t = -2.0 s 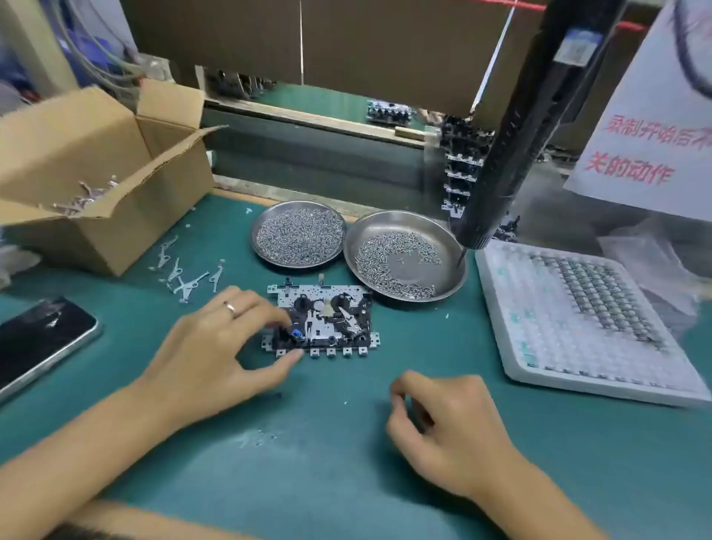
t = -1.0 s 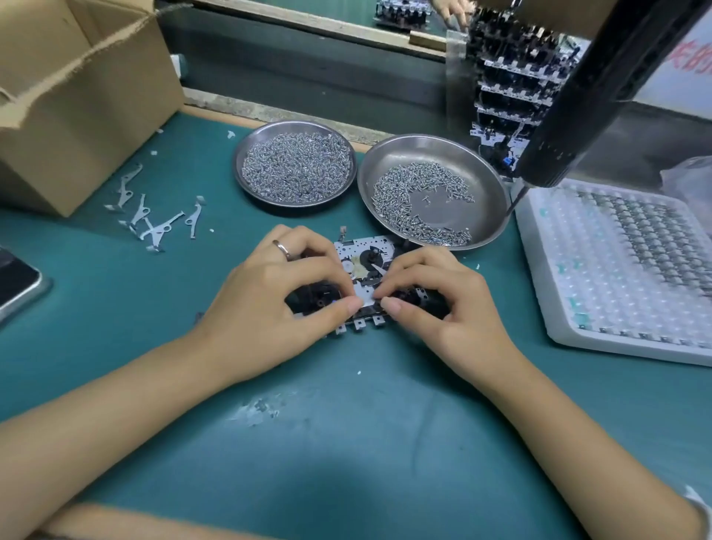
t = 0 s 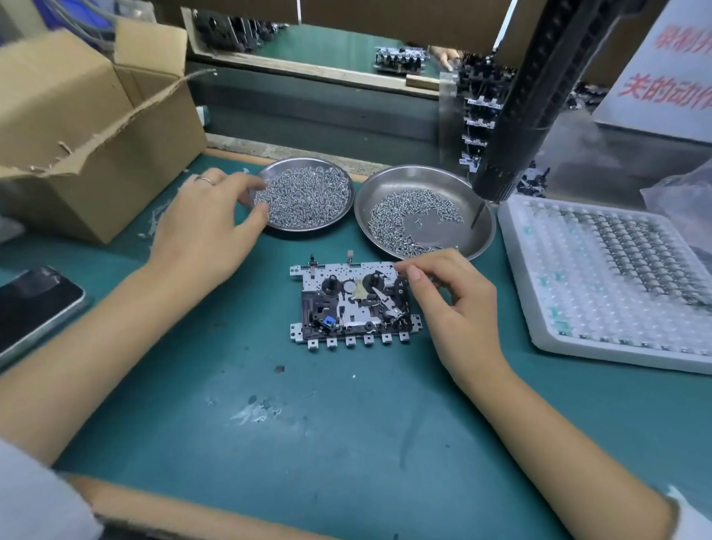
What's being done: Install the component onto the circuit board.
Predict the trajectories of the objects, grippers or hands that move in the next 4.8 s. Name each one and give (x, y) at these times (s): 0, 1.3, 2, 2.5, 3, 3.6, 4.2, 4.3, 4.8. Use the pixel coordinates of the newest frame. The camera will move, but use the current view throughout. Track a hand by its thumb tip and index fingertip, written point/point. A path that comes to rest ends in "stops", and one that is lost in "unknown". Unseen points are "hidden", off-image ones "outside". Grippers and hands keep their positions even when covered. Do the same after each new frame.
left hand: (260, 199)/(263, 184) (296, 195)/(297, 194) (292, 193)/(293, 187) (309, 191)/(309, 187) (401, 243)/(400, 228) (401, 244)/(401, 224) (388, 232)/(386, 209) (382, 230)/(388, 206) (320, 201)/(323, 189)
right hand: (409, 271)/(395, 268) (438, 243)/(433, 232) (446, 251)/(439, 240) (435, 237)/(438, 219) (418, 237)/(421, 216) (414, 241)/(420, 221) (407, 243)/(401, 220) (402, 249)/(395, 210) (565, 206)/(545, 205)

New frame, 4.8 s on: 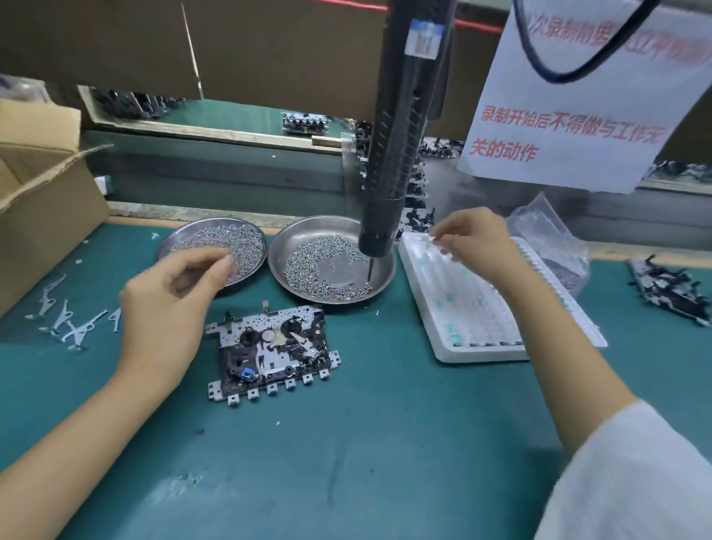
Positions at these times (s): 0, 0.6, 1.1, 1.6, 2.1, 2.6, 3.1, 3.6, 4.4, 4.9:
small metal and green component: hidden hidden hidden hidden (462, 244) (295, 302) (295, 311) (291, 314) (272, 361) (270, 369)
left hand: (228, 260)/(229, 248) (241, 283)/(239, 267) (243, 285)/(242, 269) (253, 291)/(256, 276) (259, 293)/(262, 277) (282, 312)/(287, 295) (289, 318)/(293, 302) (289, 317)/(287, 286) (244, 309)/(258, 305) (271, 377)/(273, 340)
right hand: (444, 239)/(429, 240) (436, 227)/(416, 224) (446, 231)/(431, 235) (434, 234)/(427, 239) (437, 245)/(435, 249) (296, 312)/(297, 291) (299, 323)/(294, 302) (299, 323)/(289, 295) (277, 370)/(269, 363) (282, 374)/(271, 362)

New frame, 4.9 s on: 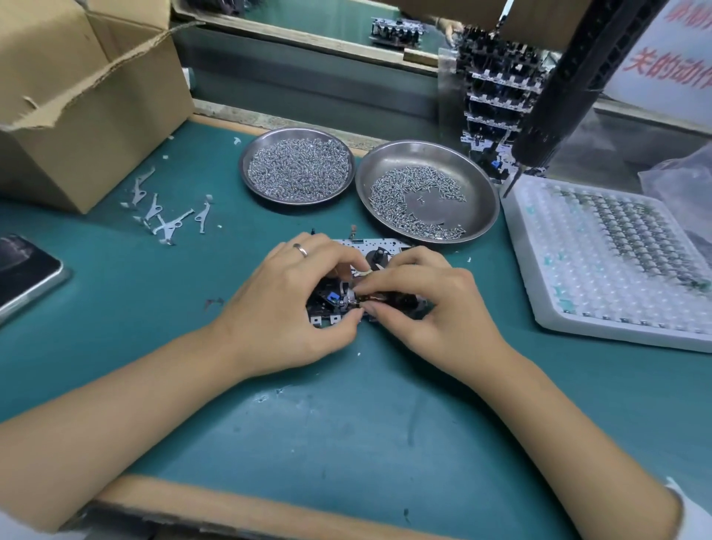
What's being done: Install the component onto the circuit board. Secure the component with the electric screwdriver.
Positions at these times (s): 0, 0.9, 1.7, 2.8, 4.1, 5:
black electric screwdriver: (581, 72) (581, 72) (500, 83) (480, 116) outside outside
left hand: (361, 306)/(363, 268) (364, 309)/(370, 287) (363, 306)/(370, 286) (361, 307)/(362, 288) (360, 302)/(367, 278) (366, 303)/(345, 305)
right hand: (366, 306)/(356, 291) (527, 102)/(645, 38) (409, 105)/(450, 106) (394, 121)/(448, 110) (402, 261)/(396, 252) (383, 280)/(370, 273)

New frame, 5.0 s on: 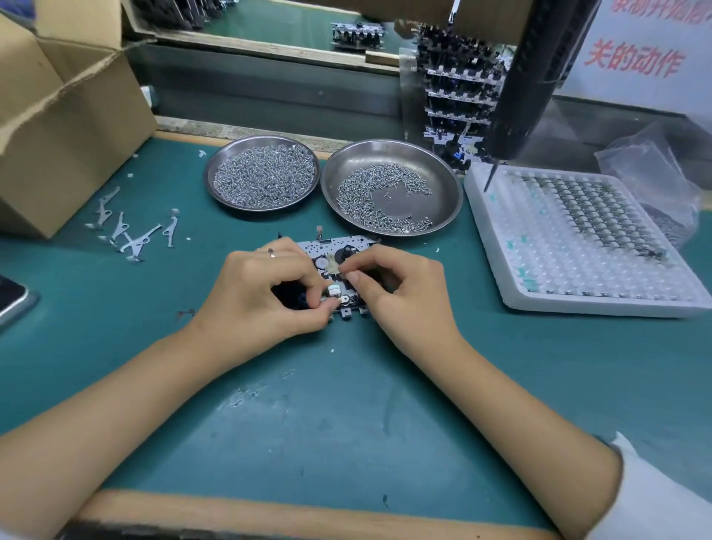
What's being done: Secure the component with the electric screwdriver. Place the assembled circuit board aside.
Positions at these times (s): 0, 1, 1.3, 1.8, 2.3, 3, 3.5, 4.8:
black and silver circuit board mechanism: (334, 278) (336, 293) (431, 366) outside outside outside outside hidden
black and silver circuit board mechanism: hidden (485, 146) (485, 146) (485, 146) (485, 146) (485, 146) (475, 140) (309, 288)
small metal and green component: (335, 291) hidden hidden hidden outside hidden hidden hidden
left hand: (335, 300)/(313, 304) (265, 214)/(284, 222) (356, 309)/(357, 303) (467, 360)/(470, 333) (427, 283)/(423, 272) (417, 118)/(417, 114) (460, 120)/(442, 119) (256, 208)/(241, 202)
right hand: (352, 277)/(337, 271) (289, 337)/(296, 324) (395, 423)/(377, 397) outside/(710, 388) (544, 331)/(526, 308) (367, 235)/(351, 218) (365, 236)/(369, 245) (311, 326)/(310, 282)

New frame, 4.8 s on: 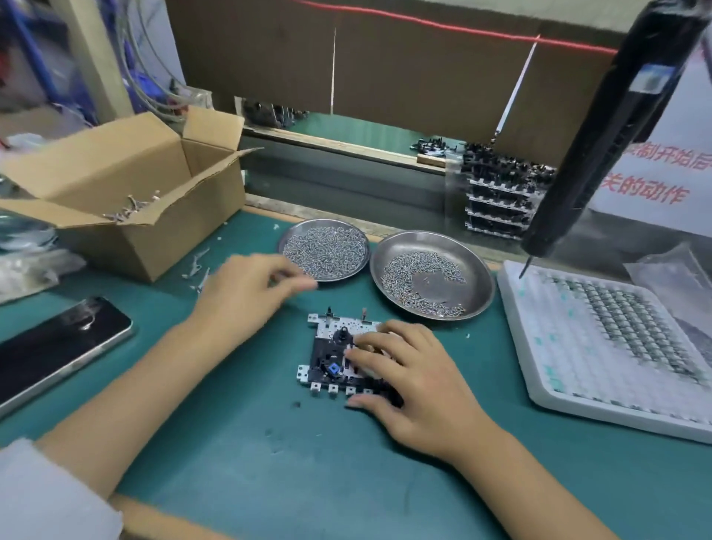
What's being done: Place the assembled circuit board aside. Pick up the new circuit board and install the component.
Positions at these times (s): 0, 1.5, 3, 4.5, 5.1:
black and silver circuit board mechanism: (350, 356) (367, 348) stops
thin metal lever: hidden (365, 346) (365, 360) stops
left hand: (316, 281)/(304, 274) (366, 352)/(363, 345) (360, 360)/(364, 341) (326, 250)/(321, 252) (334, 257)/(338, 251)
right hand: (347, 391)/(351, 350) (382, 347)/(372, 337) (376, 361)/(378, 363) (397, 328)/(390, 344) (399, 326)/(391, 338)

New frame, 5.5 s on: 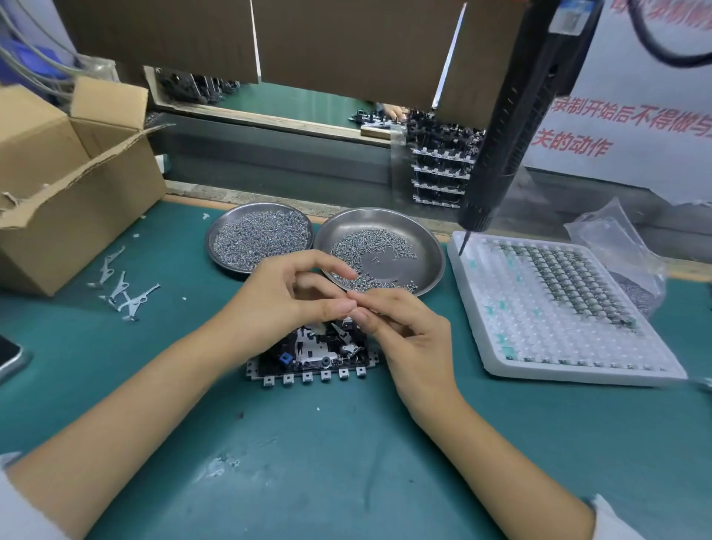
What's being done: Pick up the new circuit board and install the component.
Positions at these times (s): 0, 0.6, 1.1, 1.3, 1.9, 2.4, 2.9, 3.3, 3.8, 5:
left hand: (353, 307)/(356, 278) (356, 307)/(364, 265) (335, 288)/(342, 260) (269, 244)/(276, 238) (362, 306)/(368, 286) (339, 265)/(345, 260) (296, 232)/(296, 218) (321, 257)/(320, 242) (344, 280)/(348, 270) (350, 287)/(346, 266)
right hand: (351, 310)/(351, 284) (357, 311)/(354, 282) (365, 300)/(362, 293) (359, 303)/(354, 293) (368, 301)/(357, 305) (375, 270)/(360, 279) (372, 282)/(366, 281) (381, 269)/(372, 258) (372, 268)/(373, 257) (353, 273)/(355, 260)

